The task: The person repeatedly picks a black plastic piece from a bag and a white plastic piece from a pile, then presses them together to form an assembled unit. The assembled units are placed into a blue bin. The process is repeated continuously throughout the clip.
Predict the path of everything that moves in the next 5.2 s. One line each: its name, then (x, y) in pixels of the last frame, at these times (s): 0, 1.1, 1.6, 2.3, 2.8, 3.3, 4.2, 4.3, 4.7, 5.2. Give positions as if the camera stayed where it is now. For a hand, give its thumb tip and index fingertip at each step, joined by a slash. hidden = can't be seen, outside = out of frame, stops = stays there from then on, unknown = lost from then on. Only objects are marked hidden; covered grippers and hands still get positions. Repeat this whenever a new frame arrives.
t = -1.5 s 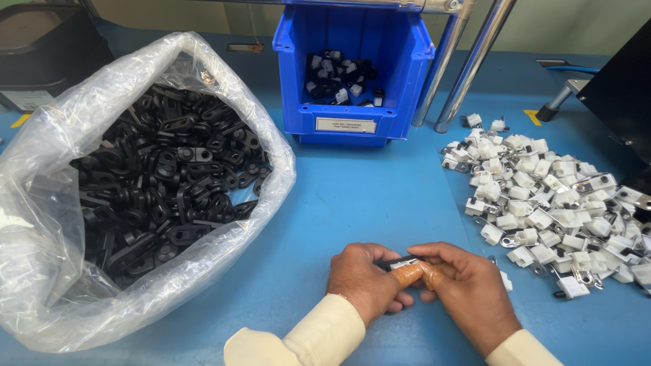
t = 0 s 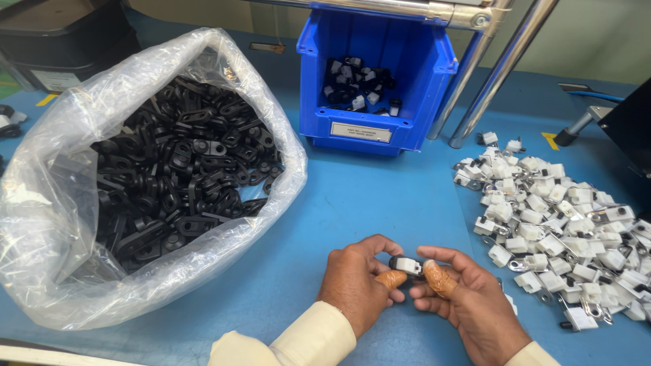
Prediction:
black and white assembled unit: (407, 266) (431, 188) hidden hidden hidden hidden hidden hidden hidden hidden
white plastic piece with metal tab: (510, 303) (510, 303) (498, 300) (426, 270) (437, 284) (453, 287) (437, 270) (436, 269) (426, 265) (427, 275)
black oval plastic piece: hidden hidden hidden hidden (256, 181) (380, 273) (380, 272) (384, 275) (418, 291) (416, 291)
left hand: (402, 276)/(402, 257) (292, 187)/(292, 186) (239, 215)/(239, 185) (260, 226)/(252, 201) (261, 190)/(252, 174) (377, 266)/(387, 250) (376, 262)/(360, 258) (377, 262)/(363, 262) (407, 279)/(394, 279) (405, 277)/(394, 282)
right hand: (429, 265)/(419, 258) (433, 174)/(430, 162) (510, 312)/(513, 291) (429, 284)/(429, 273) (422, 295)/(429, 275) (443, 294)/(449, 271) (428, 277)/(444, 260) (428, 274)/(443, 258) (424, 275)/(427, 264) (422, 287)/(433, 270)

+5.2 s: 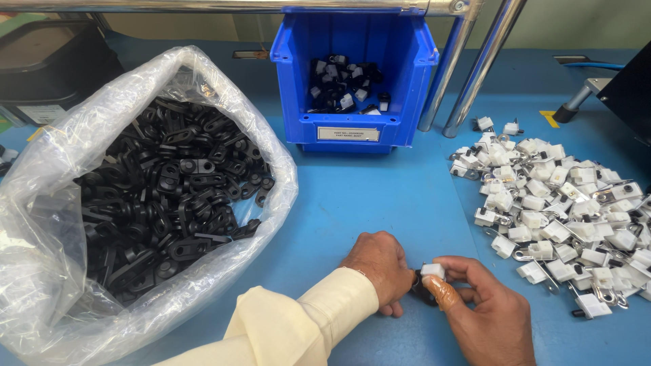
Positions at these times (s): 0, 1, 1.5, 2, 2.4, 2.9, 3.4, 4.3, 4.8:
white plastic piece with metal tab: (432, 271) (424, 276) (423, 265) (417, 266) (414, 265) (419, 274) (417, 264) (409, 267) (404, 261)
black oval plastic piece: (423, 288) (416, 276) (412, 271) (418, 286) (412, 287) (413, 283) (410, 272) (405, 272) (398, 267)
left hand: (412, 275)/(401, 281) (411, 271)/(401, 271) (414, 289)/(403, 290) (408, 272)/(403, 289) (409, 283)/(397, 280) (412, 283)/(414, 267) (422, 275)/(402, 280) (419, 280)/(405, 288) (404, 280)/(395, 253)
right hand: (430, 283)/(440, 264) (417, 286)/(422, 265) (425, 269)/(419, 257) (417, 268)/(412, 257) (413, 263)/(411, 248) (416, 258)/(422, 271) (422, 257)/(425, 268) (410, 258)/(418, 267) (423, 256)/(417, 271)

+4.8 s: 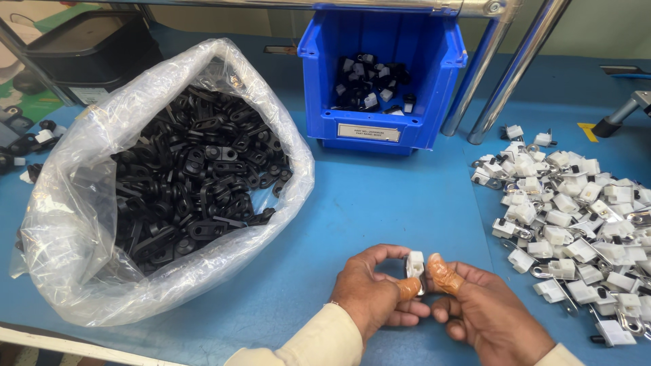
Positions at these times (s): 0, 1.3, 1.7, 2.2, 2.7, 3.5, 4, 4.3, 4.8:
white plastic piece with metal tab: (415, 265) (414, 255) (404, 260) (400, 258) (406, 275) (420, 276) (425, 269) (418, 265) (428, 272)
black oval plastic piece: (409, 270) (414, 259) (411, 267) (410, 263) (404, 272) (422, 271) (423, 263) (421, 257) (433, 268)
left hand: (414, 284)/(407, 257) (419, 270)/(406, 244) (412, 273)/(400, 256) (411, 265)/(393, 253) (416, 283)/(410, 270) (427, 284)/(418, 275) (425, 282)/(424, 270) (423, 261)/(422, 269) (424, 271)/(426, 278)
right hand: (436, 263)/(428, 277) (439, 267)/(427, 280) (435, 263)/(426, 279) (437, 262)/(425, 271) (428, 270)/(427, 280) (452, 257)/(441, 262) (446, 264)/(436, 270) (462, 262)/(436, 268) (461, 258)/(442, 262)

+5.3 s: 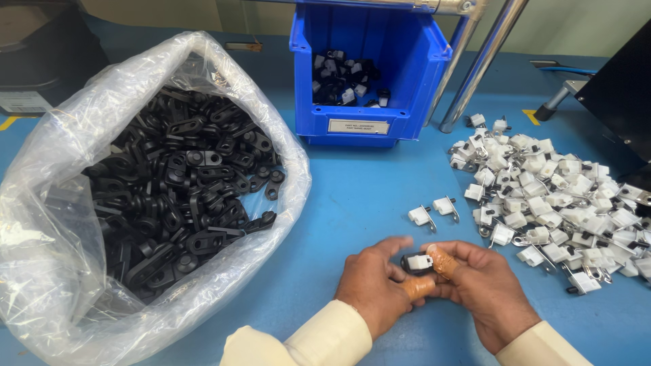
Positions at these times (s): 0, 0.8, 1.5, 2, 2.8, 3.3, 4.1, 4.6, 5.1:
white plastic piece with metal tab: (418, 262) (379, 104) hidden hidden hidden hidden hidden hidden hidden
black oval plastic piece: (415, 264) (379, 99) hidden hidden hidden hidden hidden hidden hidden
white plastic piece with metal tab: (420, 216) (420, 216) (426, 242) (455, 252) (472, 266) (456, 263) (436, 259) (428, 261) (421, 264)
black oval plastic piece: hidden hidden hidden hidden (279, 155) (336, 201) (425, 274) (421, 274) (406, 269)
left hand: (428, 283)/(409, 243) (343, 224)/(342, 215) (289, 184)/(274, 165) (275, 178)/(279, 169) (279, 166)/(270, 147) (367, 260)/(363, 246) (420, 265)/(400, 262) (417, 271)/(392, 272) (401, 264)/(399, 288)
right hand: (435, 251)/(423, 252) (421, 123)/(417, 118) (419, 244)/(434, 225) (463, 243)/(456, 242) (460, 273)/(476, 254) (449, 274)/(463, 251) (432, 268)/(440, 250) (424, 266)/(431, 257) (418, 274)/(428, 251)

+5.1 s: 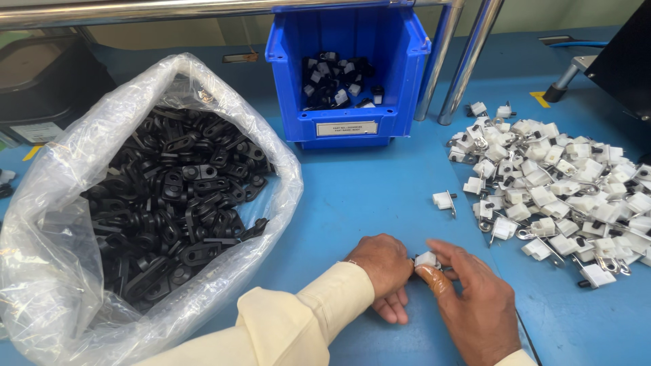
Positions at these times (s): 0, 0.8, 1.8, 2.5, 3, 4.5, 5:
white plastic piece with metal tab: (426, 261) (422, 261) (417, 254) (419, 262) (417, 258) (413, 257) (401, 260)
black oval plastic piece: (413, 266) hidden (421, 280) (417, 278) (411, 268) (412, 264) (401, 262)
left hand: (407, 262)/(406, 286) (402, 274)/(401, 275) (407, 266)/(408, 280) (412, 287)/(410, 261) (419, 269)/(400, 276) (424, 271)/(409, 254) (416, 273)/(399, 255)
right hand: (425, 272)/(434, 248) (417, 267)/(419, 246) (417, 258)/(413, 243) (414, 249)/(418, 258) (417, 250)/(420, 261) (427, 253)/(429, 268) (426, 268)/(420, 265)

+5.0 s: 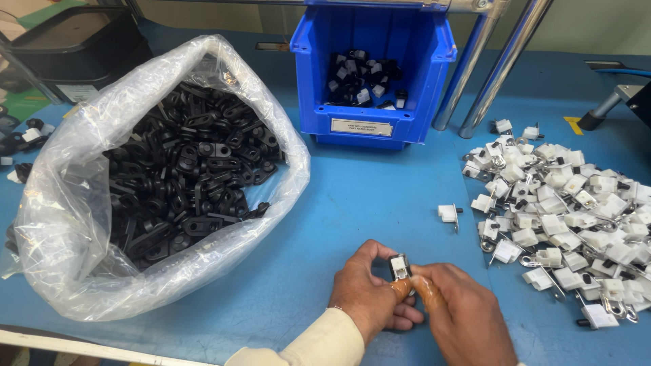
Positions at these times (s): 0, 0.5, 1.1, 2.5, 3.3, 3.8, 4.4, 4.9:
white plastic piece with metal tab: (399, 266) (411, 259) (406, 253) hidden (424, 256) (433, 250) (434, 248) (433, 258)
black oval plastic piece: (399, 268) (408, 258) (409, 257) hidden (418, 254) (429, 249) (435, 244) (429, 260)
left hand: (411, 281)/(398, 261) (416, 275)/(403, 254) (414, 269)/(399, 250) (421, 258)/(420, 257) (430, 258)/(424, 251) (435, 254)/(433, 257) (430, 242)/(432, 254) (432, 275)/(417, 244)
right hand: (423, 279)/(418, 275) (430, 266)/(422, 276) (433, 263)/(421, 274) (443, 253)/(431, 263) (446, 240)/(439, 251) (447, 239)/(438, 258) (448, 256)/(434, 257) (455, 255)/(445, 253)

